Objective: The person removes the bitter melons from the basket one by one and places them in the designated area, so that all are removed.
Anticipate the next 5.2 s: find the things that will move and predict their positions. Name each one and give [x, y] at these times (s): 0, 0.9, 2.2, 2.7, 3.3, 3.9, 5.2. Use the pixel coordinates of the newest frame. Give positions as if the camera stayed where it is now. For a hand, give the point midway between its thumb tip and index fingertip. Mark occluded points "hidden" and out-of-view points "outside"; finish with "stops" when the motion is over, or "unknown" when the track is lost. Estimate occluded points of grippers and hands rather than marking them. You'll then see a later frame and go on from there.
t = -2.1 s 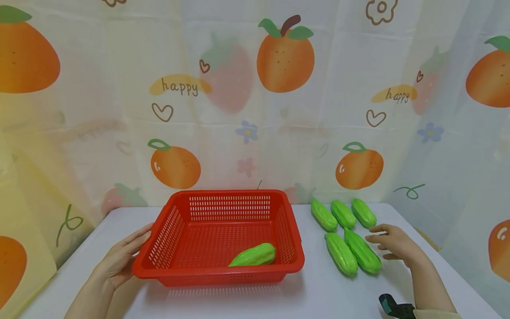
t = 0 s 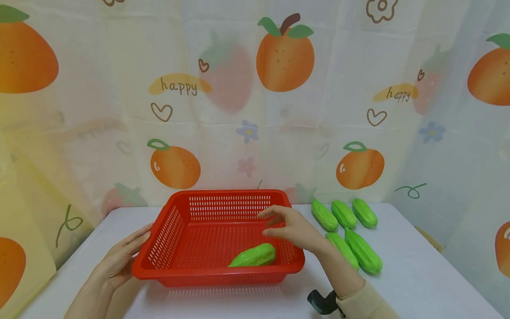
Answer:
green bitter melon: [254, 256] [254, 256] [252, 257] [249, 257] [243, 250] [242, 234] [257, 209]
right hand: [255, 224] [242, 235] [246, 255] [247, 255] [241, 246] [239, 231] [255, 206]

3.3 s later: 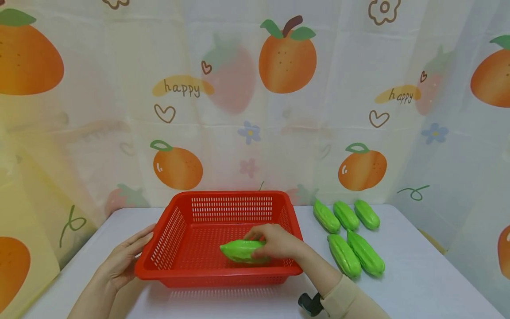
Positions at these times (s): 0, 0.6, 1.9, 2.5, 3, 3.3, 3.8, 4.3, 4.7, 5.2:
green bitter melon: [245, 252] [244, 236] [259, 210] [281, 210] [301, 212] [316, 213] [336, 212] [356, 206] [371, 206] [385, 211]
right hand: [243, 247] [241, 232] [257, 208] [278, 209] [297, 210] [313, 211] [335, 209] [356, 205] [371, 204] [383, 210]

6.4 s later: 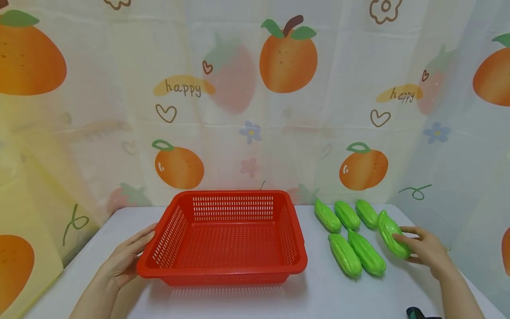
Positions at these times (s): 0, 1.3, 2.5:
green bitter melon: [394, 236] [394, 251] [396, 251]
right hand: [391, 228] [390, 244] [392, 245]

